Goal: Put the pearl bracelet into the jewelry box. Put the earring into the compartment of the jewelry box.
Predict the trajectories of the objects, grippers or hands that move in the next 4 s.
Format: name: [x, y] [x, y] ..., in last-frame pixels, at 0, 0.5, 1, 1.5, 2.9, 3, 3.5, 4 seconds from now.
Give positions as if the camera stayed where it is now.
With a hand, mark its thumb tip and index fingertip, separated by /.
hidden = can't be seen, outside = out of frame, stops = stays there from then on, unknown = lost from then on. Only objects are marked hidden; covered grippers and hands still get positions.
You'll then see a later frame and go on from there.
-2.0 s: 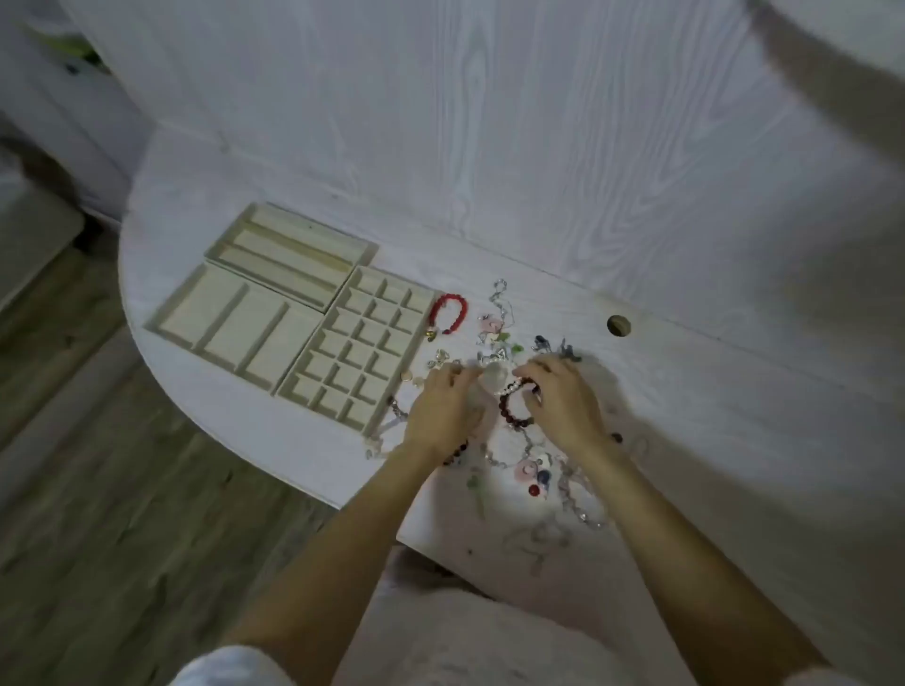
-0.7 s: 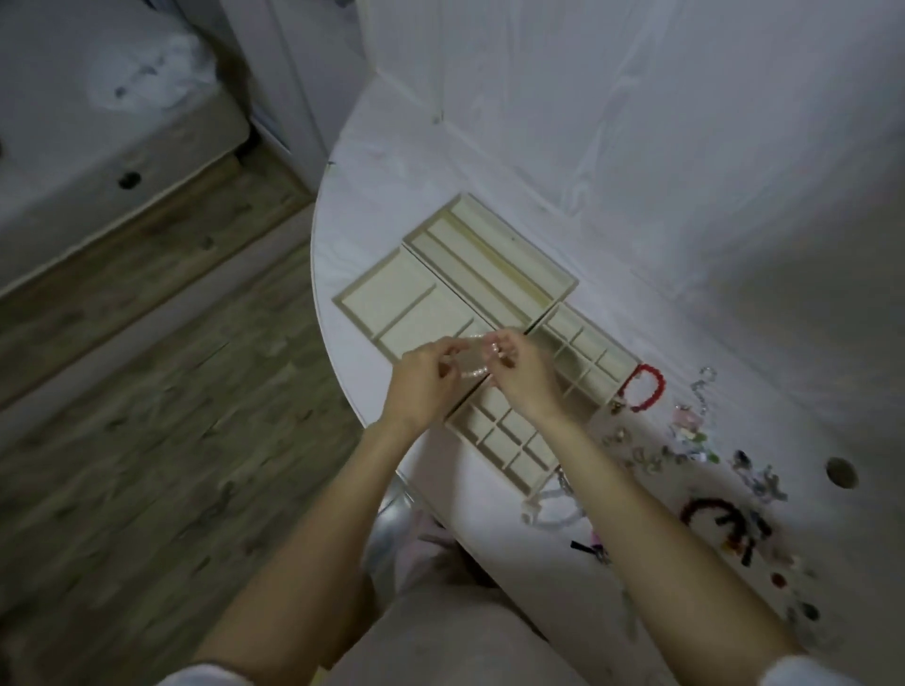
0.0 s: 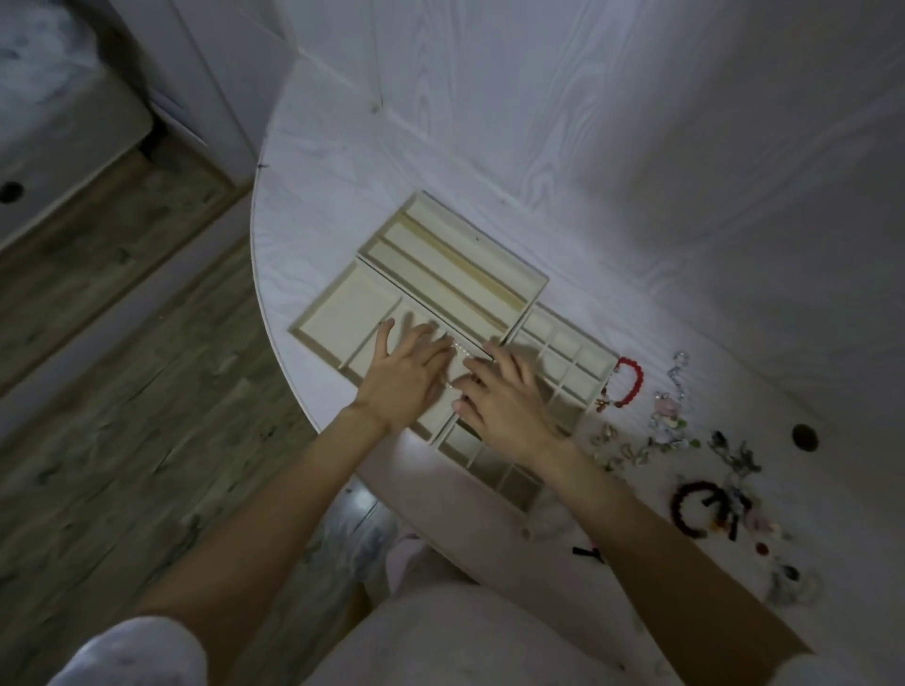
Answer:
gold curved earring: hidden hidden [629, 448] [630, 446] [578, 388] [577, 391] [568, 383] [573, 383]
left hand: [438, 377]/[442, 355] [484, 415]/[481, 385] [555, 465]/[563, 440] [560, 462]/[565, 442] [578, 448]/[540, 405] [578, 448]/[541, 405] [565, 452]/[540, 406] [562, 453]/[539, 403]
right hand: [457, 398]/[462, 388] [526, 399]/[511, 392] [666, 464]/[658, 438] [625, 456]/[625, 433] [579, 389]/[577, 384] [577, 387]/[577, 386] [575, 379]/[577, 382] [616, 467]/[610, 451]

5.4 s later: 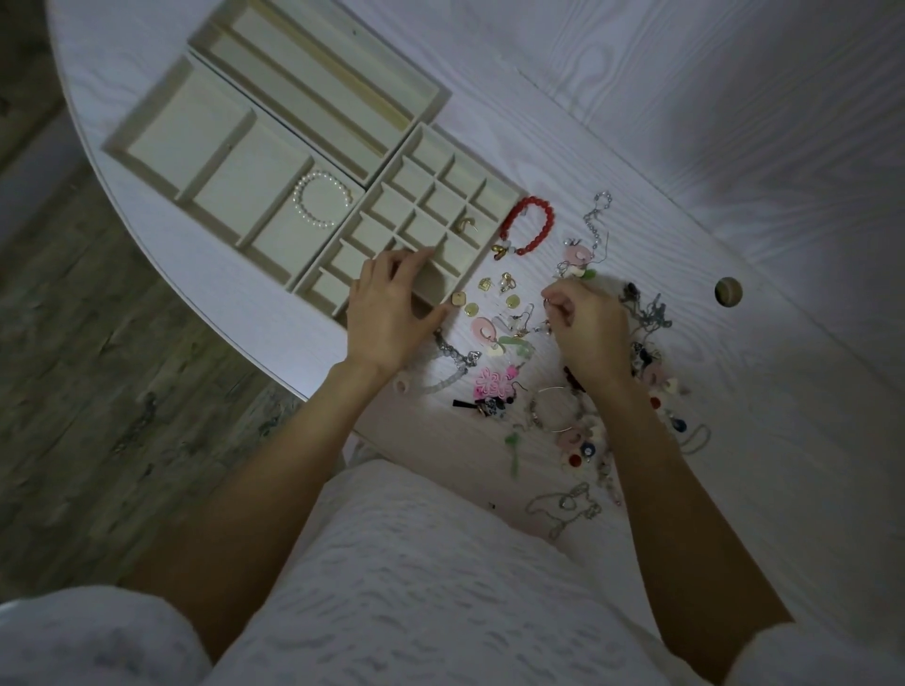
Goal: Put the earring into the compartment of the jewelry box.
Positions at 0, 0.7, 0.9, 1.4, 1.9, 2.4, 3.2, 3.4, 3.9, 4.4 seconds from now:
gold curved earring: [546, 303] [463, 223] [473, 236] stops
small black and gold stud earring: [471, 308] [471, 308] [471, 308] [471, 308] [471, 308] [471, 308] [471, 308] [468, 301] [460, 280] [451, 258]
right hand: [554, 303]/[545, 294] [467, 223]/[472, 214] [490, 213]/[488, 207] [473, 222]/[473, 216] [471, 222]/[473, 218] [483, 208]/[478, 212] [471, 314]/[481, 294] [459, 305]/[473, 287] [506, 282]/[503, 285] [457, 246]/[451, 236]

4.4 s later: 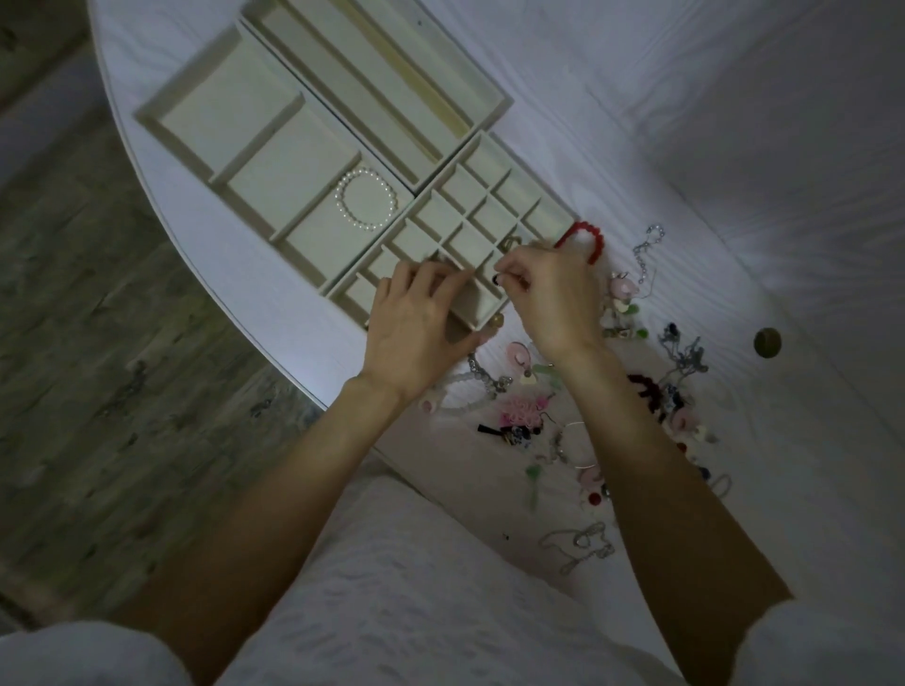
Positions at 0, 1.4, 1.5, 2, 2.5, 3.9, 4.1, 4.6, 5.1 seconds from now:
round black and gold stud earring: [498, 320] [498, 320] [498, 320] [496, 327] [525, 339] [456, 250] [456, 250] [453, 246] [456, 243]
left hand: [497, 322]/[466, 268] [491, 326]/[464, 271] [493, 324]/[464, 271] [491, 327]/[464, 272] [490, 328]/[467, 273] [391, 289]/[393, 279] [391, 290]/[393, 281] [393, 287]/[394, 280] [444, 302]/[421, 280]
right hand: [505, 267]/[500, 256] [499, 264]/[501, 260] [531, 278]/[533, 274] [502, 331]/[510, 330] [540, 338]/[537, 321] [469, 242]/[477, 232] [462, 247]/[466, 241] [459, 236]/[466, 233] [543, 270]/[543, 254]

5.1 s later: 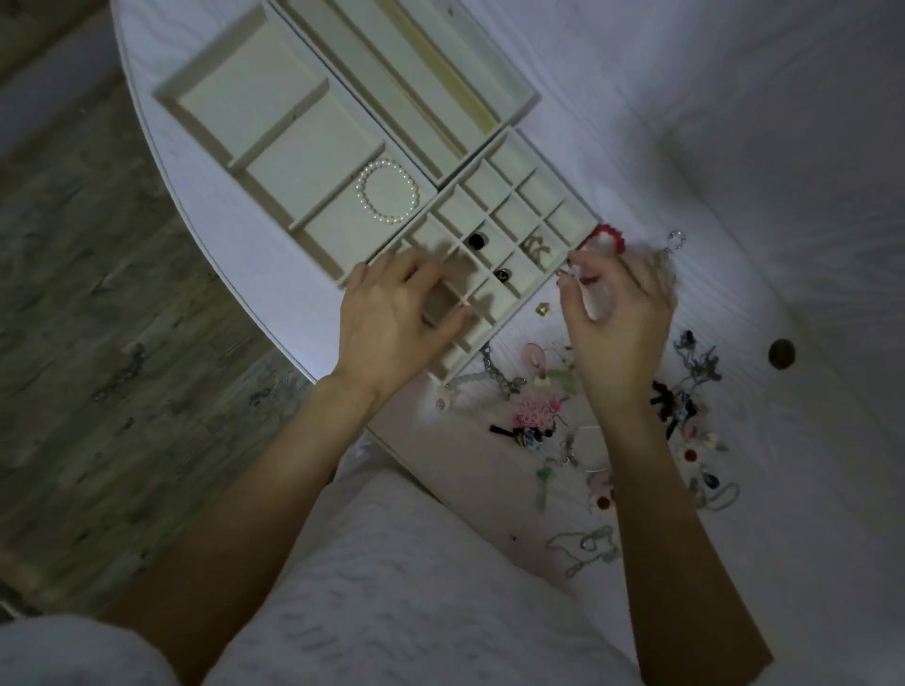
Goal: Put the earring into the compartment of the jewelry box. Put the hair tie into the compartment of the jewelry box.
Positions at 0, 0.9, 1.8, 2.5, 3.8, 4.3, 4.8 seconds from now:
pink ring-shaped accessory: [533, 356] [533, 356] [515, 394] [434, 352] [440, 352] [436, 355] hidden
left hand: [469, 301]/[444, 278] [482, 346]/[479, 309] [509, 420]/[521, 375] [394, 344]/[427, 334] [410, 367]/[433, 352] [553, 388]/[570, 357] [644, 295]/[650, 281]
right hand: [571, 274]/[570, 257] [570, 394]/[577, 376] [519, 397]/[527, 387] [484, 371]/[467, 362] [456, 355]/[458, 352] [577, 441]/[580, 417] [665, 344]/[660, 328]

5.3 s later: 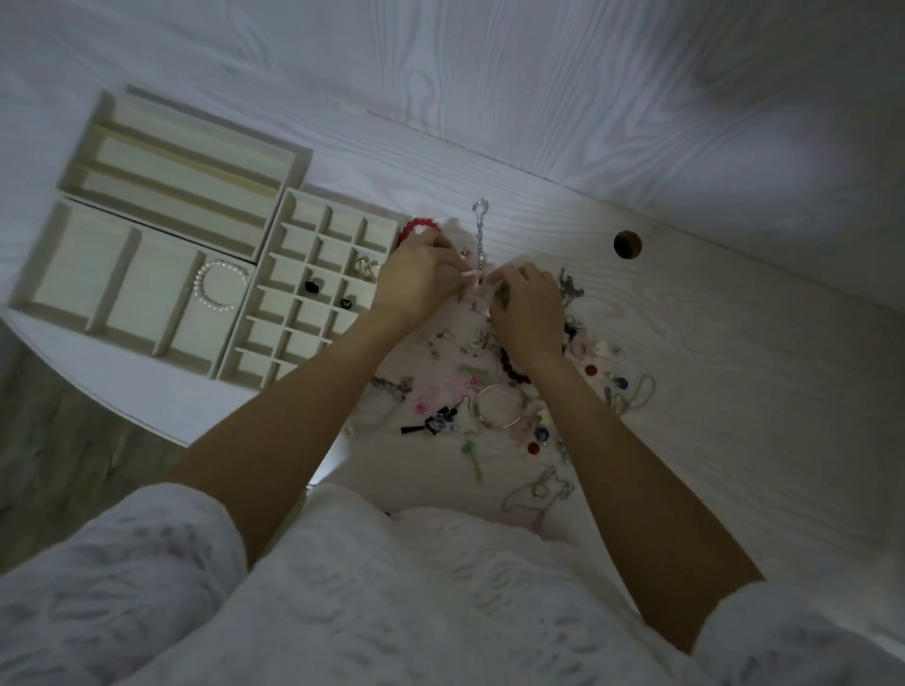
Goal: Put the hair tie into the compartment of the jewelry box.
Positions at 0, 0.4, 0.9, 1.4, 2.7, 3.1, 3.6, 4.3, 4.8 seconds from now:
pink ring-shaped accessory: [471, 274] [435, 306] [323, 401] [315, 389] [335, 391] [336, 382] [344, 380] [340, 388] [342, 375]
left hand: [474, 277]/[462, 272] [442, 310]/[430, 305] [316, 402]/[306, 401] [305, 385]/[312, 375] [309, 395]/[314, 402] [311, 396]/[306, 387] [319, 373]/[298, 364] [309, 403]/[300, 402] [310, 383]/[304, 366]
right hand: [504, 298]/[494, 284] [446, 331]/[437, 294] [340, 400]/[337, 391] [324, 392]/[328, 379] [330, 381]/[349, 375] [341, 384]/[341, 380] [337, 383]/[343, 380] [329, 386]/[336, 374] [334, 384]/[343, 372]

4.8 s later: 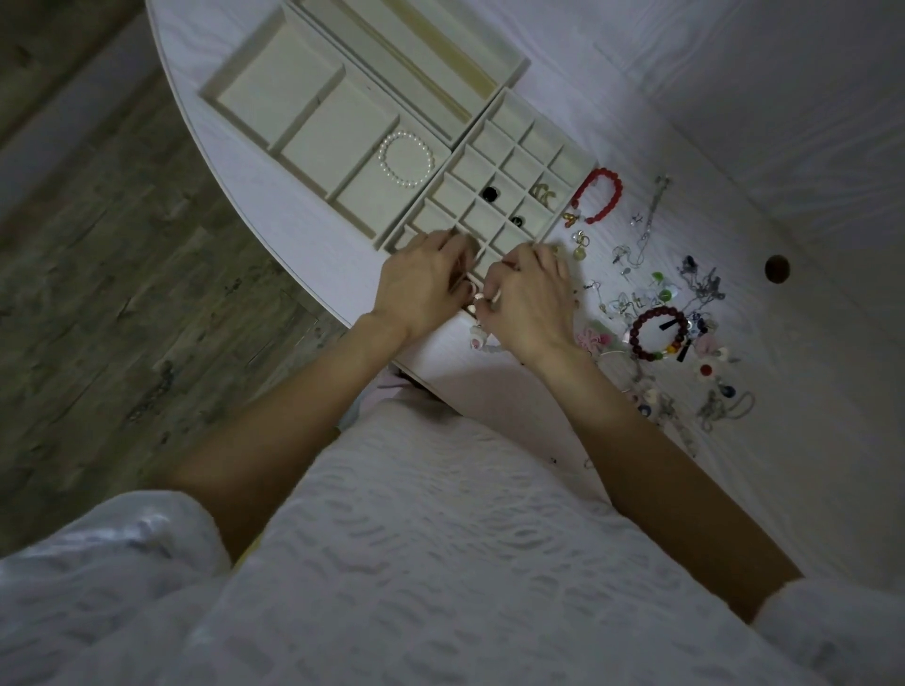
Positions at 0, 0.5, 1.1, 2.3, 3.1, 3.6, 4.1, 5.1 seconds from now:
pink ring-shaped accessory: [704, 344] [704, 344] [704, 344] [529, 292] [448, 258] [435, 269] [434, 274] [439, 267]
left hand: [463, 283]/[462, 265] [451, 298]/[460, 291] [475, 308]/[475, 298] [456, 267]/[466, 283] [443, 250]/[443, 248] [419, 255]/[424, 246] [418, 273]/[438, 264] [468, 318]/[471, 303]
right hand: [485, 293]/[493, 285] [485, 296]/[486, 292] [539, 313]/[537, 306] [512, 293]/[530, 295] [449, 279]/[456, 276] [470, 262]/[467, 238] [440, 267]/[445, 264] [619, 413]/[632, 399]

